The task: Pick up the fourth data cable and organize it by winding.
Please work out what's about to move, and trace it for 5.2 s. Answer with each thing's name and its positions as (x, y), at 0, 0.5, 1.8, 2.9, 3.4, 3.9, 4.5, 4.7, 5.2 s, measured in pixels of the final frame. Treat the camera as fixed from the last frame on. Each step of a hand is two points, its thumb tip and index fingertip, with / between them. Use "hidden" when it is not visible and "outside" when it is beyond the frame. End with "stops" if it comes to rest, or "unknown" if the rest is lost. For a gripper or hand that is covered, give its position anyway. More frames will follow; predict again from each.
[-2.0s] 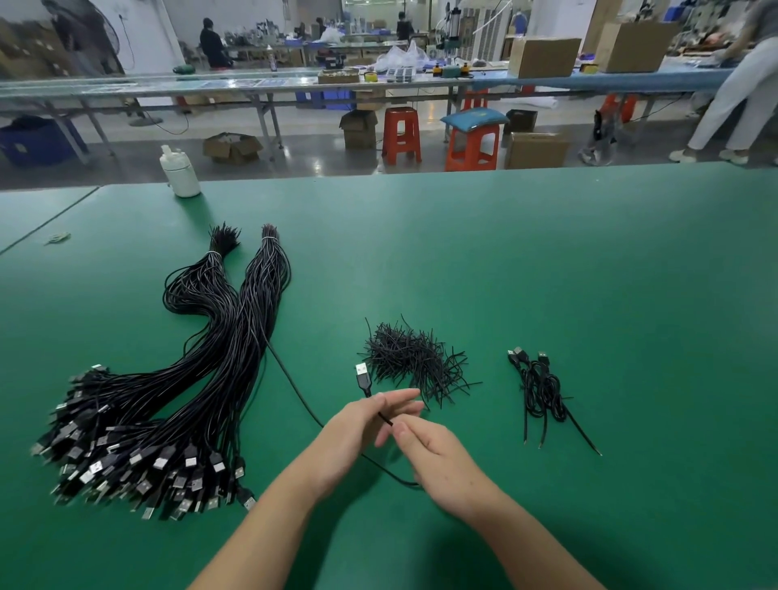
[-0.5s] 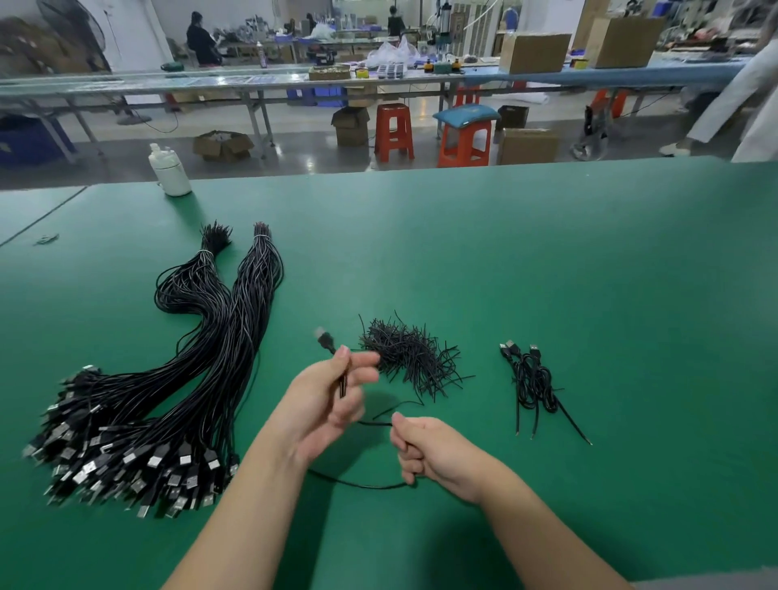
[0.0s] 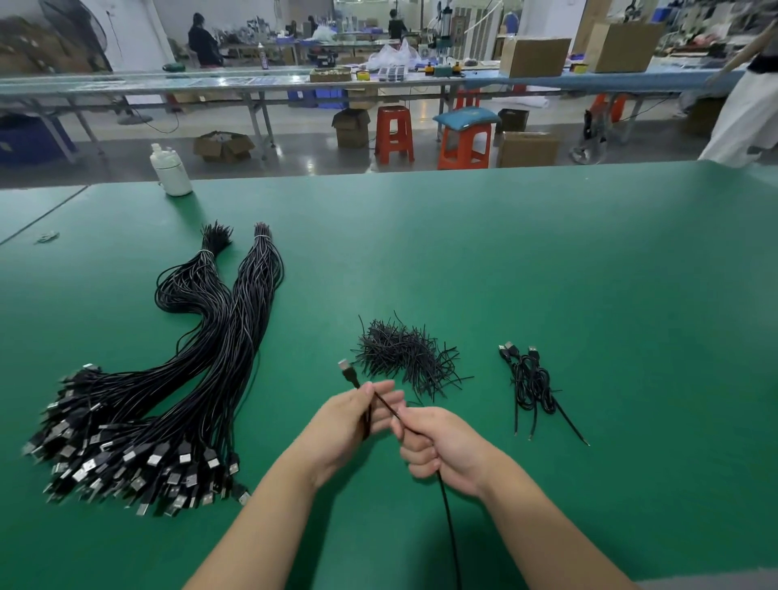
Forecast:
black USB data cable: (379, 408) (386, 404) (379, 407) (392, 420) (412, 397) (417, 397) (398, 409) (398, 408) (400, 429)
black twist tie: hidden hidden hidden (413, 403) (406, 407) (400, 410) (411, 411) (396, 421) (406, 414)
left hand: (370, 385)/(393, 390) (384, 388)/(406, 415) (390, 372)/(398, 394) (405, 419)/(403, 431) (409, 392)/(412, 395) (388, 405)/(385, 408) (387, 418)/(388, 429) (388, 426)/(394, 432) (388, 417)/(398, 423)
right hand: (394, 407)/(398, 432) (406, 393)/(410, 417) (371, 443)/(376, 393) (400, 437)/(393, 426) (409, 408)/(394, 424) (413, 409)/(414, 431) (395, 419)/(395, 433) (398, 417)/(400, 440) (398, 429)/(400, 444)

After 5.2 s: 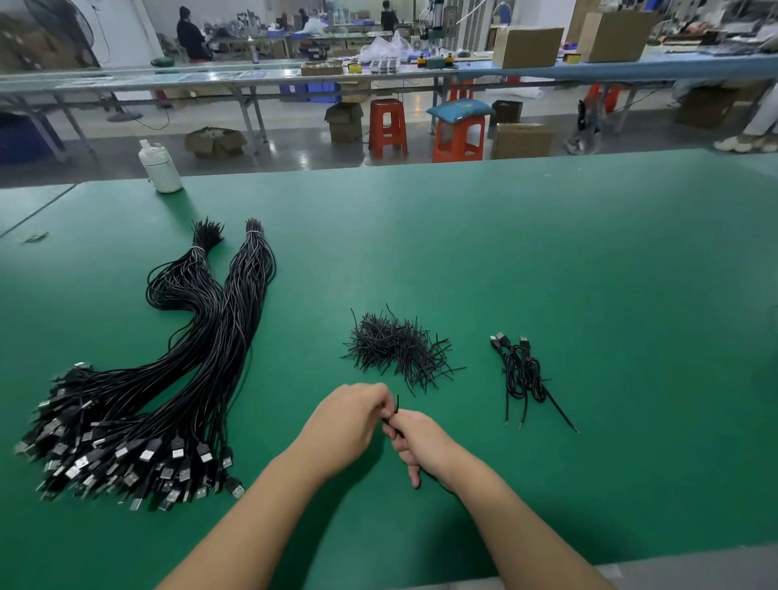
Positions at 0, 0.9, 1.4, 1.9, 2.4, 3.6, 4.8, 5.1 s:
black USB data cable: (391, 420) (374, 424) (381, 428) (389, 440) (369, 411) (403, 433) (393, 410) (392, 406)
black twist tie: (396, 405) hidden hidden hidden (361, 409) (394, 425) (386, 403) (381, 400)
left hand: (379, 408)/(388, 414) (383, 403)/(370, 413) (374, 410)/(382, 414) (357, 423)/(359, 425) (361, 402)/(362, 414) (387, 415)/(389, 422) (376, 395)/(378, 401) (373, 391)/(374, 400)
right hand: (390, 420)/(392, 434) (370, 430)/(384, 444) (374, 425)/(387, 442) (365, 441)/(375, 450) (399, 411)/(388, 411) (406, 426)/(398, 421) (400, 386)/(388, 389) (383, 405)/(386, 369)

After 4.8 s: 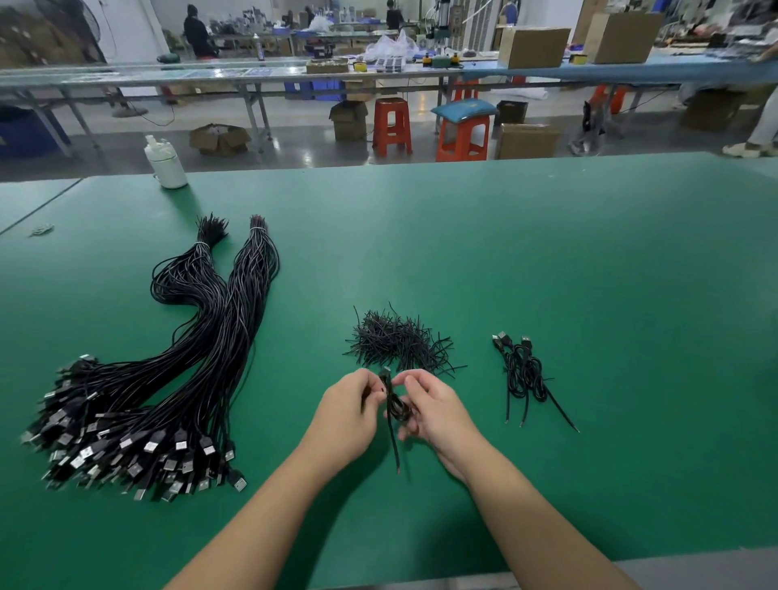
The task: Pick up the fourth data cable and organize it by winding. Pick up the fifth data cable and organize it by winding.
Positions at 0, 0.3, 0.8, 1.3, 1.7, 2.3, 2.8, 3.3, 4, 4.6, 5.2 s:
black USB data cable: (395, 406) (394, 402) (391, 405) (399, 394) (398, 392) (399, 390) (404, 412) (405, 402) (414, 397) (505, 353) (520, 357)
black twist tie: (388, 399) (383, 396) (383, 393) (387, 388) (392, 388) (388, 387) (399, 401) (393, 395) (405, 394) hidden hidden
bunch of wound black cables: (523, 370) (523, 370) (523, 370) (523, 370) (523, 370) (523, 370) (523, 370) (523, 370) (523, 370) (527, 357) (568, 373)
left hand: (378, 391)/(380, 397) (375, 387)/(377, 396) (371, 389)/(375, 395) (381, 385)/(386, 389) (381, 388)/(383, 393) (378, 387)/(378, 392) (382, 397)/(389, 401) (384, 394)/(384, 400) (390, 395)/(394, 397) (333, 410)/(335, 402) (333, 406)/(334, 402)
right hand: (402, 382)/(390, 386) (385, 401)/(389, 366) (390, 379)/(391, 375) (407, 394)/(387, 374) (399, 384)/(395, 395) (397, 401)/(389, 385) (401, 389)/(395, 406) (402, 414)/(391, 390) (413, 387)/(408, 414) (494, 365)/(512, 372) (496, 354)/(515, 351)

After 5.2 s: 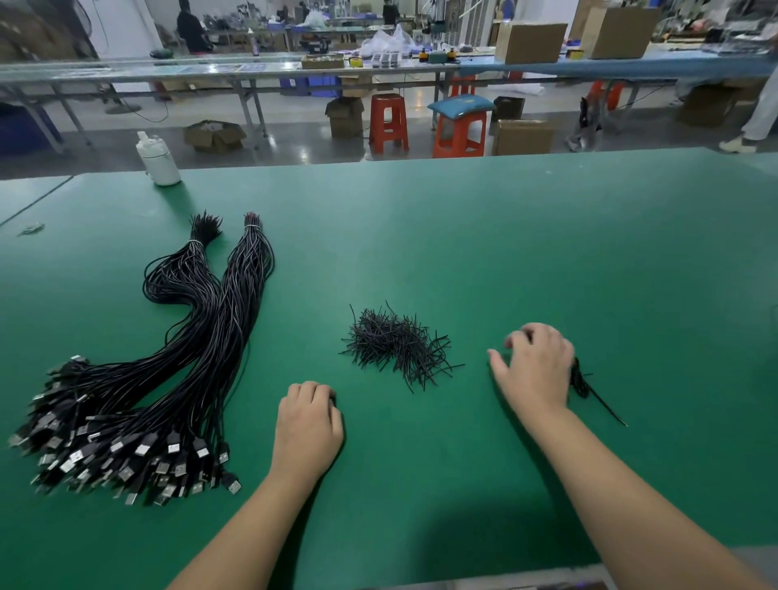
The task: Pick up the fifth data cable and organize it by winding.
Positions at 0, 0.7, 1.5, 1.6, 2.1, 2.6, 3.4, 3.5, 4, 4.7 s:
black USB data cable: (519, 356) (539, 362) stops
black USB data cable: hidden hidden (294, 349) (296, 352) (320, 388) (368, 397) (363, 379) (350, 386) (372, 415) (343, 393)
left hand: (328, 407)/(329, 403) (275, 382)/(261, 370) (292, 370)/(312, 362) (307, 376)/(314, 372) (382, 397)/(371, 418) (390, 372)/(399, 377) (345, 341)/(383, 339) (309, 322)/(352, 317) (379, 406)/(386, 439) (334, 332)/(355, 346)
right hand: (494, 353)/(513, 350) (414, 398)/(415, 390) (415, 397)/(414, 389) (416, 398)/(414, 390) (410, 397)/(410, 391) (411, 377)/(388, 385) (373, 390)/(367, 419) (372, 401)/(378, 436) (379, 398)/(381, 426) (374, 394)/(387, 426)

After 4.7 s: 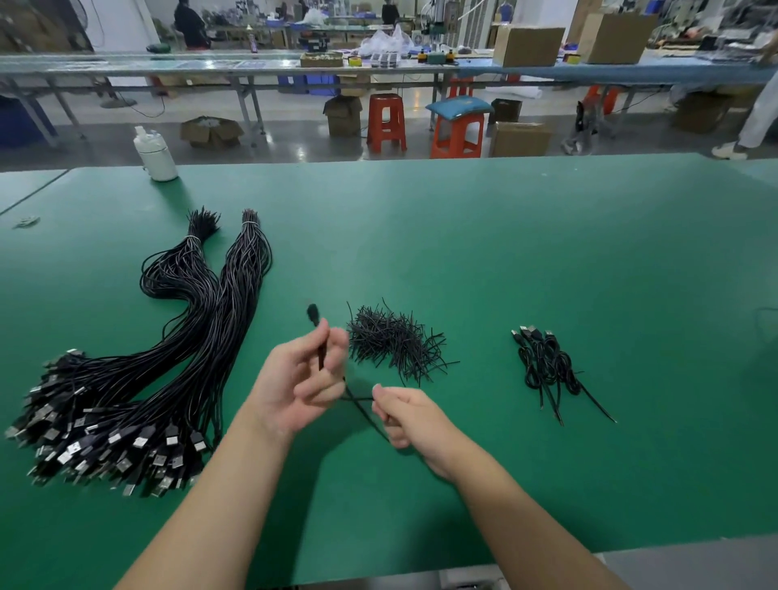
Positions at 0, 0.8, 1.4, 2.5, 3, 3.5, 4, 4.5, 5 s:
black USB data cable: (340, 387) (340, 365) (351, 374) (375, 411) (375, 405) (380, 391) (428, 374) (427, 373) (413, 380)
left hand: (332, 327)/(353, 341) (334, 309)/(360, 313) (357, 348)/(381, 351) (395, 384)/(414, 408) (387, 396)/(380, 401) (393, 393)/(390, 400) (400, 363)/(395, 365) (389, 361)/(388, 368) (381, 379)/(386, 377)
right hand: (371, 388)/(383, 419) (366, 383)/(387, 415) (373, 377)/(381, 406) (363, 441)/(368, 418) (390, 418)/(388, 419) (390, 409)/(384, 412) (428, 387)/(427, 403) (426, 387)/(429, 407) (416, 390)/(411, 397)

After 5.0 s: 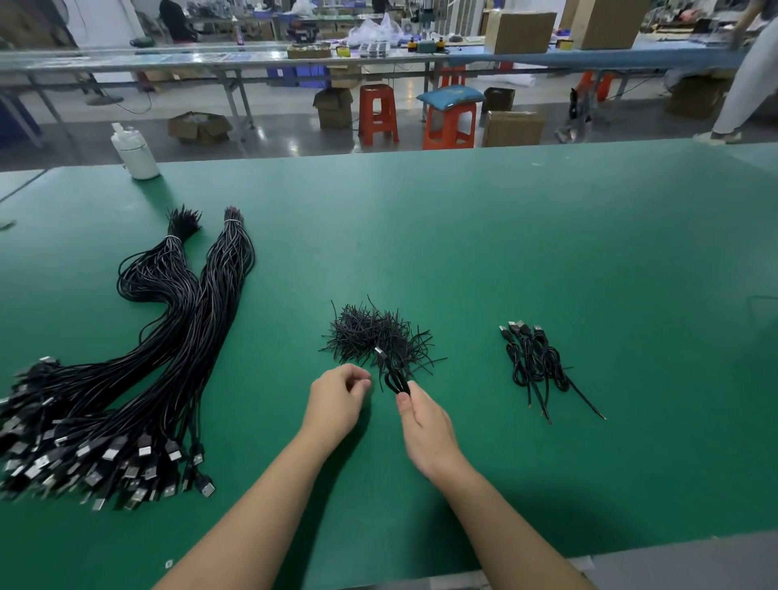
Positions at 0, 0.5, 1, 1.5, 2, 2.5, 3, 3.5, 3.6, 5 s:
black USB data cable: (396, 381) (397, 379) (397, 380) (395, 397) (379, 420) (374, 427) (383, 434) (357, 390) (370, 394) (380, 405)
black twist tie: (371, 381) (387, 390) hidden hidden hidden hidden hidden (352, 393) (365, 397) (371, 395)
left hand: (364, 380)/(369, 379) (388, 392)/(391, 398) (378, 399)/(385, 399) (388, 385)/(392, 392) (380, 400)/(378, 401) (370, 412)/(374, 417) (359, 418)/(361, 419) (345, 391)/(345, 393) (359, 395)/(357, 396) (361, 401)/(363, 404)
right hand: (399, 391)/(396, 398) (400, 391)/(398, 401) (400, 389)/(395, 408) (392, 403)/(398, 422) (378, 429)/(390, 441) (375, 442)/(389, 450) (368, 450)/(380, 433) (381, 404)/(379, 384) (370, 398)/(368, 383) (375, 380)/(373, 380)

